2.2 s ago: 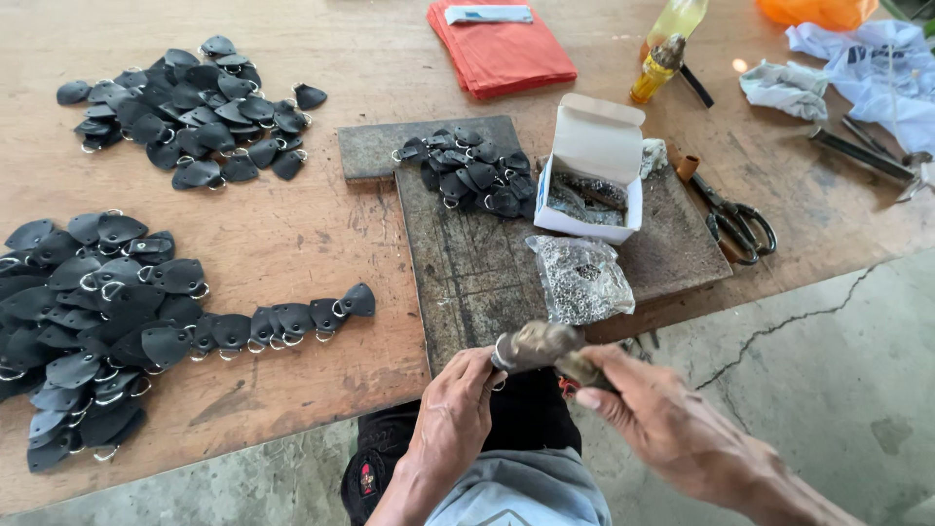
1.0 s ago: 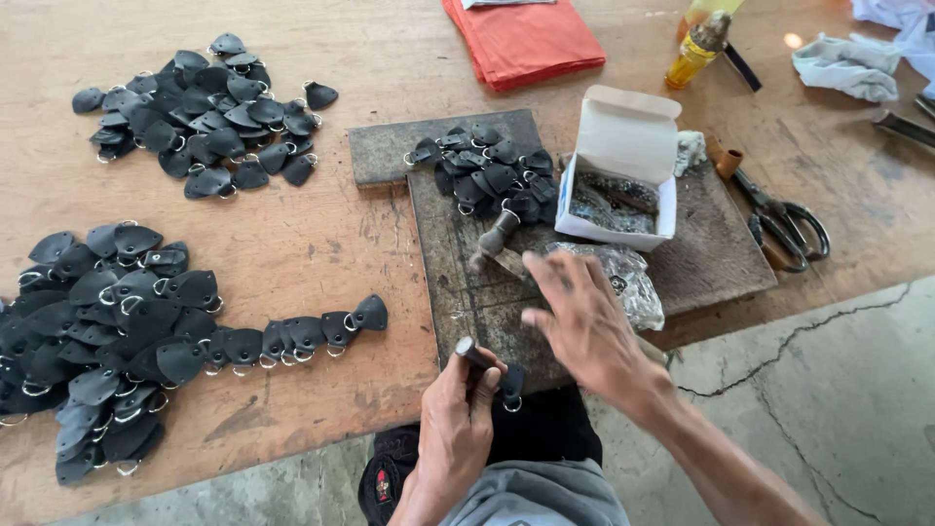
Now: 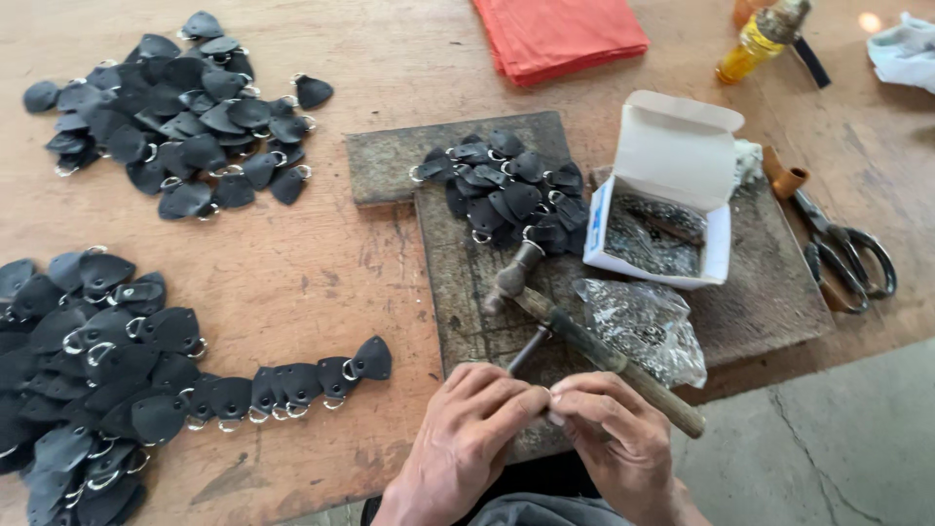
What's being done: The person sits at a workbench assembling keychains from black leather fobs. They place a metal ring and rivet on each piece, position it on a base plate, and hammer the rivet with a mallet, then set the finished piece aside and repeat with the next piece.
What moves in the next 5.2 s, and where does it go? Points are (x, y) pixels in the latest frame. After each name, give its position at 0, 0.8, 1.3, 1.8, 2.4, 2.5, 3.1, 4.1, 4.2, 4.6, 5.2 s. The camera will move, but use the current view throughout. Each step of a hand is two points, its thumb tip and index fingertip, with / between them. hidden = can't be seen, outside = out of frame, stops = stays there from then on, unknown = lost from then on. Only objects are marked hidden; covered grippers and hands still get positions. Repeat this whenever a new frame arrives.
black leather fob with D-ring: (549, 406) (363, 384) (261, 371) stops
black leather fob with D-ring: hidden hidden hidden (509, 160) (533, 239) (543, 272) (555, 362) (612, 411) (607, 408) (597, 390) (604, 368)
left hand: (529, 423)/(551, 389) (261, 336)/(285, 278) (504, 140)/(509, 105) (507, 179)/(507, 140) (551, 233)/(551, 232) (566, 281)/(562, 270) (564, 382)/(569, 363) (586, 402)/(595, 389) (582, 400)/(592, 387) (574, 388)/(582, 370) (575, 379)/(589, 362)
right hand: (556, 411)/(555, 400) (501, 371)/(497, 365) (512, 364)/(507, 355) (517, 362)/(516, 357) (660, 333)/(660, 322) (657, 335)/(657, 322) (661, 335)/(655, 321) (619, 394)/(619, 350) (617, 392)/(615, 349) (690, 304)/(688, 282) (609, 311)/(599, 282)

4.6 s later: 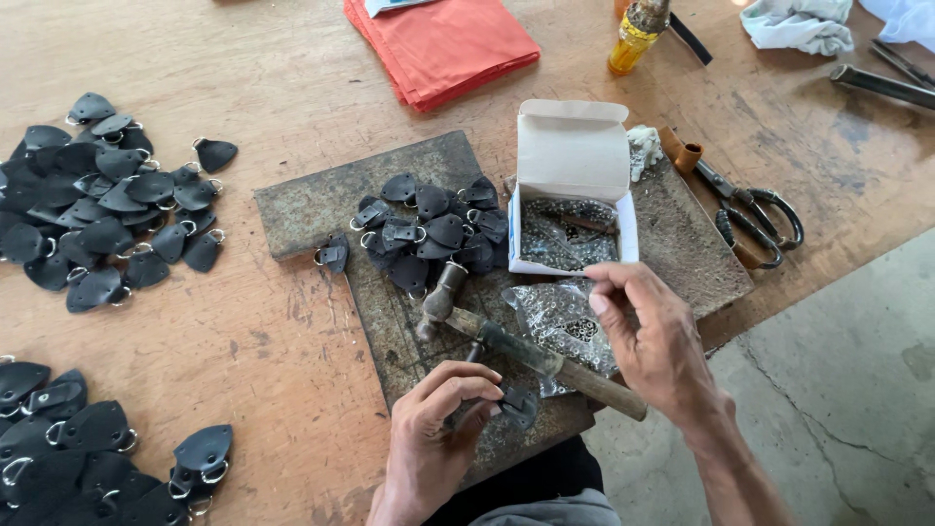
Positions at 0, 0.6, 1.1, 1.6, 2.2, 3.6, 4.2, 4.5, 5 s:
black leather fob with D-ring: (516, 405) (525, 378) (507, 376) (507, 386) (535, 399) (475, 326) (581, 309) (564, 300) (537, 293)
left hand: (496, 406)/(496, 388) (500, 396)/(507, 377) (473, 392)/(493, 366) (484, 392)/(491, 373) (512, 396)/(513, 382) (473, 341)/(470, 339) (572, 330)/(563, 328) (557, 322)/(554, 313) (531, 318)/(533, 311)
right hand: (594, 300)/(589, 279) (528, 320)/(513, 294) (589, 330)/(586, 321) (587, 323)/(581, 313) (538, 381)/(537, 376) (525, 321)/(519, 321) (624, 268)/(624, 260) (586, 222)/(582, 220) (565, 289)/(554, 285)

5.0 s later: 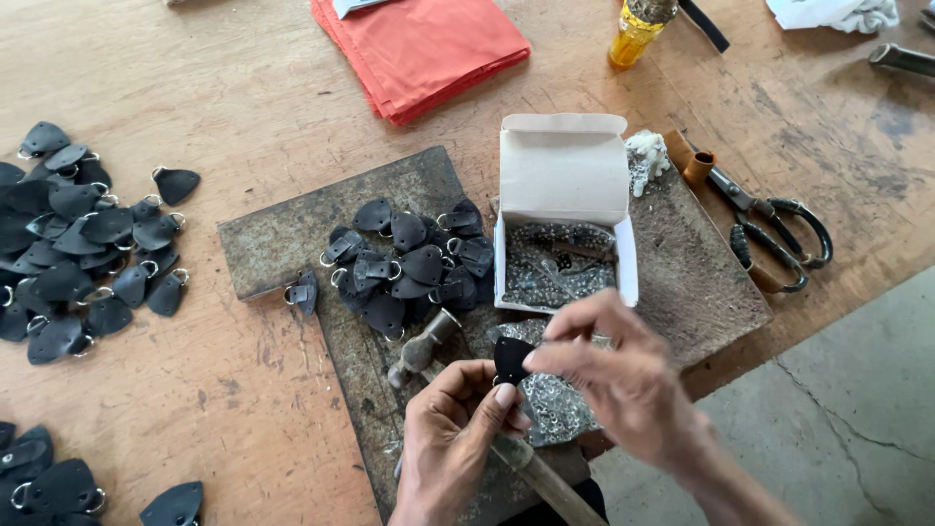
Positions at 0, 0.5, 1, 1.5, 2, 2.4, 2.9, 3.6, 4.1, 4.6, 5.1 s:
ball-peen hammer with wooden handle: (505, 446) (505, 446) (505, 446) (505, 446) (505, 446) (505, 446) (505, 446) (505, 446) (524, 478) outside (574, 490)
steel rivet setting punch: (400, 465) (400, 465) (400, 465) (394, 457) outside outside outside outside outside outside outside
black leather fob with D-ring: (513, 358) (503, 383) (496, 447) (503, 457) (442, 503) (458, 522) outside outside stops
left hand: (506, 386)/(511, 373) (496, 441)/(497, 418) (476, 502)/(459, 481) (424, 477)/(393, 456) outside/(363, 508) outside outside outside outside outside outside
right hand: (542, 360)/(527, 359) (503, 432)/(502, 422) (493, 491)/(484, 473) (500, 492)/(487, 471) outside outside outside outside/(477, 483) outside outside outside

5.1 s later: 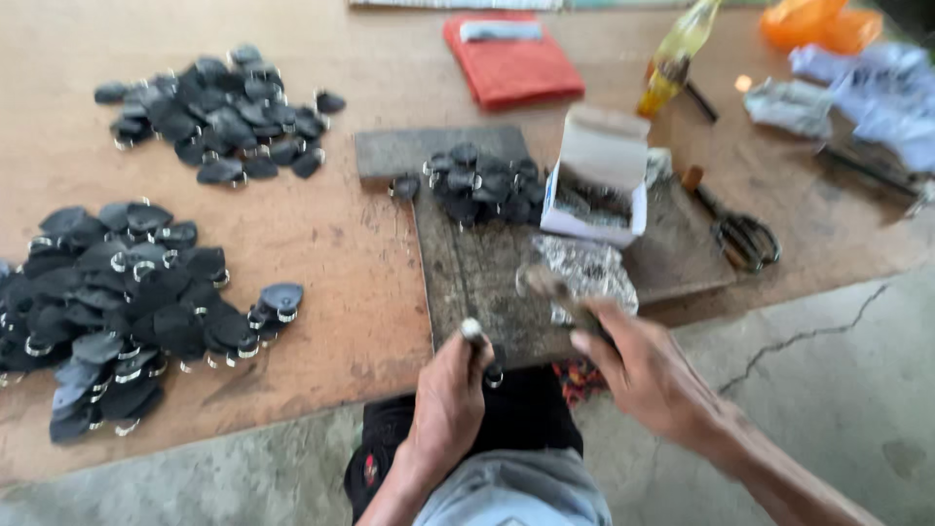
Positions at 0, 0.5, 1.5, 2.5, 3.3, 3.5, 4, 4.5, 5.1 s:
ball-peen hammer with wooden handle: (590, 321) (542, 299) stops
steel rivet setting punch: (476, 340) (464, 320) (487, 260) (425, 259) hidden hidden hidden hidden hidden
black leather fob with D-ring: (492, 371) (492, 371) (505, 322) (288, 293) stops
black leather fob with D-ring: (405, 187) (405, 187) (405, 187) (405, 187) (497, 255) (523, 274) (542, 292) (549, 298) (553, 298)
left hand: (488, 358)/(483, 353) (477, 328)/(471, 326) (473, 301)/(491, 263) (366, 220)/(375, 179) (497, 236)/(504, 212) (523, 252)/(519, 234) (533, 269)/(533, 251) (543, 270)/(544, 256) (548, 272)/(549, 257)
right hand: (587, 346)/(588, 329) (497, 339)/(498, 296) (503, 301)/(506, 293) (431, 252)/(429, 242) (596, 255)/(595, 250) (590, 257)/(589, 250) (592, 252)/(591, 248) (598, 245)/(597, 242) (597, 249)/(594, 241)

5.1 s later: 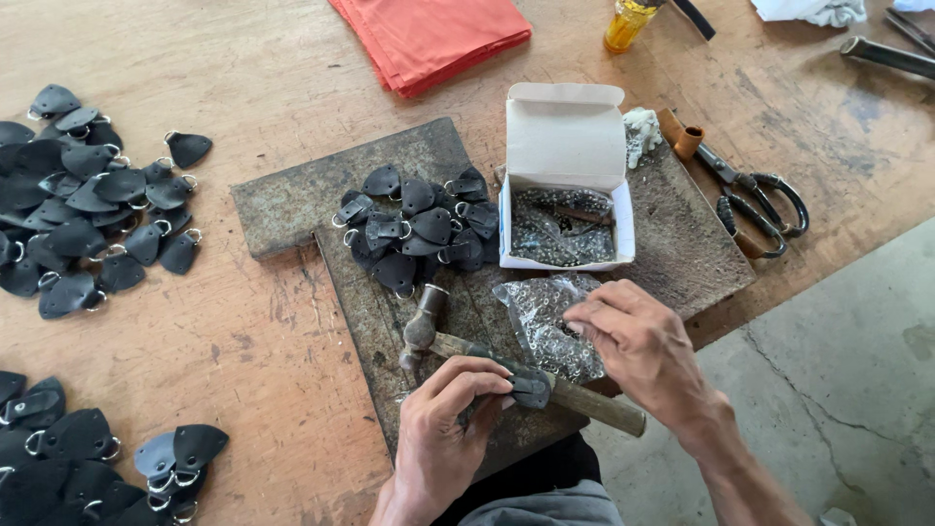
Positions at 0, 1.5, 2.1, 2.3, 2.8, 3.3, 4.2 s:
black leather fob with D-ring: (527, 389) (528, 389) (539, 415) (537, 413) (533, 349) (508, 317) (496, 310)
left hand: (509, 398)/(506, 383) (508, 400)/(505, 386) (510, 408)/(518, 396) (511, 410)/(518, 395) (508, 350)/(512, 327) (501, 320)/(497, 318) (485, 331)/(490, 321)
right hand: (574, 326)/(568, 314) (575, 343)/(565, 334) (548, 398)/(544, 369) (538, 403)/(534, 366) (559, 338)/(542, 298) (568, 218)/(567, 217) (576, 233)/(576, 232)

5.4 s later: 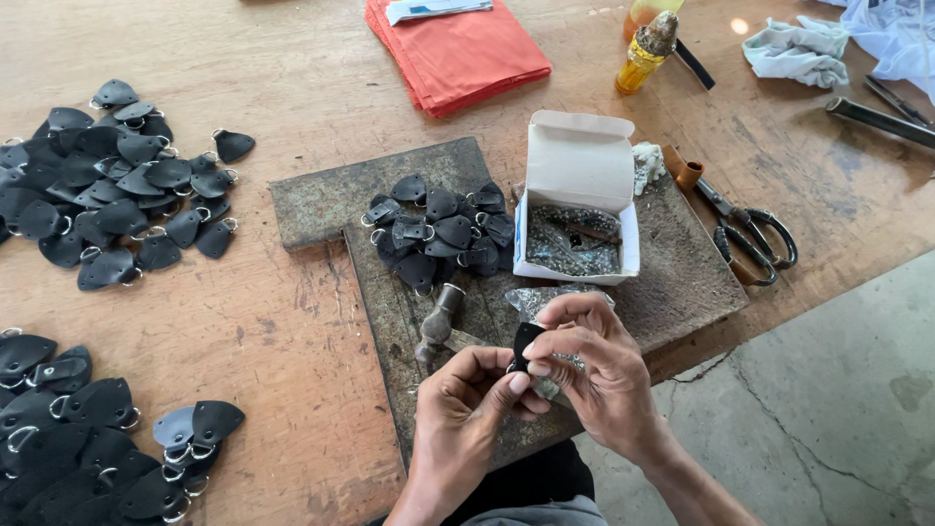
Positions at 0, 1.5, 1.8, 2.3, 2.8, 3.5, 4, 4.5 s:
steel rivet setting punch: hidden (404, 389) (401, 403) (443, 443) (447, 468) (451, 477) (469, 502) outside
black leather fob with D-ring: (527, 343) (461, 426) (461, 426) (477, 463) (482, 474) (478, 477) (479, 492) (479, 492)
left hand: (520, 375)/(525, 362) (408, 417)/(400, 400) (430, 425)/(425, 400) (463, 462)/(456, 447) (466, 486)/(461, 474) (469, 491)/(460, 478) (473, 517)/(473, 494) outside
right hand: (530, 367)/(531, 354) (459, 426)/(446, 397) (492, 450)/(478, 427) (487, 503)/(478, 493) (494, 522)/(486, 514) outside/(480, 520) (502, 486)/(497, 465) (482, 428)/(493, 411)

